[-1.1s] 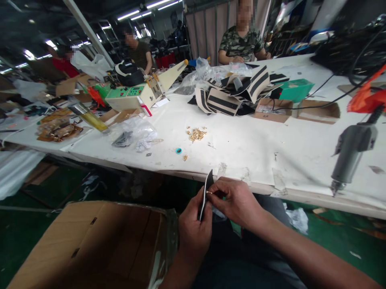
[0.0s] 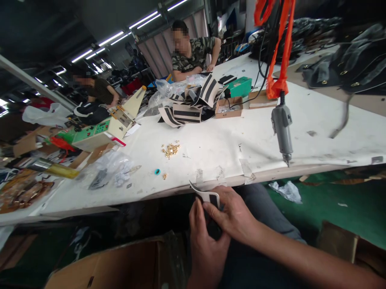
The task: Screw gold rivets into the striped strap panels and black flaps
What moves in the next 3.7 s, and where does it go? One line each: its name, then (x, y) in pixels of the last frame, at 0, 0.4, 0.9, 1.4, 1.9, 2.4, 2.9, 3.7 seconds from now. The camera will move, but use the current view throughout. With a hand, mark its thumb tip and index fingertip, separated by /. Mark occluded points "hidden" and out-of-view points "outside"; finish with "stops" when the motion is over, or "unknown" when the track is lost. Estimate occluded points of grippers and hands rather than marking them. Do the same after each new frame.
beige and black striped panel: (209, 209) (222, 213) (221, 200) (226, 205) (226, 203) (224, 196) stops
left hand: (222, 222)/(200, 200) (209, 194)/(202, 187) (214, 180)/(206, 170) (214, 178)/(207, 167) (210, 176)/(205, 164) (213, 177)/(213, 173) stops
right hand: (205, 204)/(207, 208) (216, 190)/(219, 196) (218, 177)/(224, 183) (217, 174)/(222, 175) (218, 172)/(220, 174) (222, 156)/(223, 158) (248, 131)/(246, 128) (252, 143)/(256, 142)

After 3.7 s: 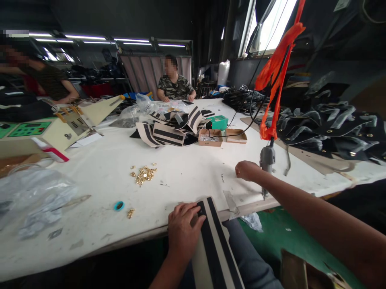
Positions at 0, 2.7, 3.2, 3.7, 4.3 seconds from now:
beige and black striped panel: (214, 245) (208, 218) (218, 256) stops
left hand: (200, 216)/(200, 209) (206, 228)/(201, 216) (205, 220)/(203, 212) stops

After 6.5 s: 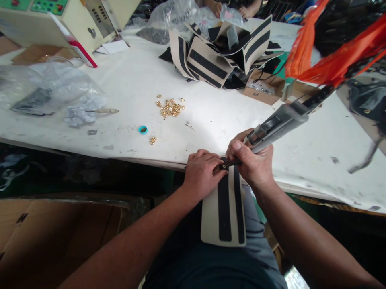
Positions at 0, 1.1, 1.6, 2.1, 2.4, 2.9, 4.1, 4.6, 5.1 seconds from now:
beige and black striped panel: (223, 205) (224, 210) (225, 204) (225, 204) (224, 203) (221, 208) hidden hidden (198, 219)
gray electric screwdriver: (270, 131) (260, 137) (321, 132) (354, 159) stops
gold rivet: hidden hidden hidden hidden hidden hidden (146, 150) (143, 152) (165, 171)
left hand: (225, 172)/(224, 165) (225, 171)/(224, 165) (221, 169)/(224, 164) (224, 171)/(224, 164) (224, 170)/(225, 164) (207, 239)/(204, 214) unknown
right hand: (231, 142)/(241, 152) (222, 153)/(231, 155) (297, 140)/(269, 141) (342, 177)/(364, 166) (251, 199)/(248, 187) (227, 190)/(227, 181) (152, 147)/(149, 151) (151, 151)/(152, 157) (163, 174)/(170, 173)

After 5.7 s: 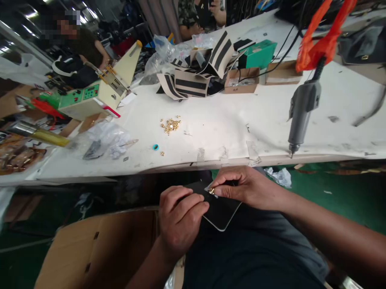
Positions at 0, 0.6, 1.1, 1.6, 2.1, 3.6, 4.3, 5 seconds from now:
beige and black striped panel: (216, 206) (222, 208) (222, 208) (219, 197) (230, 178) (232, 184) (226, 173) (225, 171)
small gold-headed screw: hidden hidden hidden hidden (245, 195) (236, 194) hidden hidden
left hand: (199, 202)/(209, 207) (206, 201)/(217, 207) (204, 198)/(215, 204) (201, 191)/(209, 194) (212, 167)/(211, 165) (216, 155)/(217, 151) (214, 155)/(216, 152) (214, 158)/(215, 152)
right hand: (214, 193)/(211, 194) (216, 193)/(213, 200) (214, 193)/(213, 196) (222, 194)/(211, 191) (221, 169)/(225, 172) (221, 153)/(226, 155) (249, 93)/(255, 91) (251, 92)/(257, 91)

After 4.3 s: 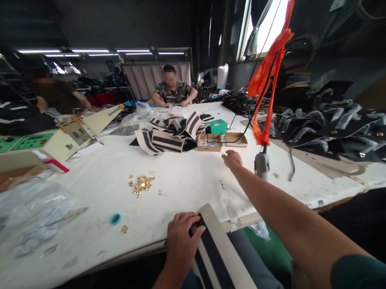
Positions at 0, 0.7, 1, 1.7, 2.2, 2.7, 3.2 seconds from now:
beige and black striped panel: (217, 253) (215, 251) (220, 254) (224, 266) stops
right hand: (221, 156)/(225, 155) (221, 154)/(225, 153) (211, 171)/(215, 172) (225, 180)/(222, 180) (224, 181)/(227, 180) (226, 183)/(228, 183) (228, 184)/(228, 185)

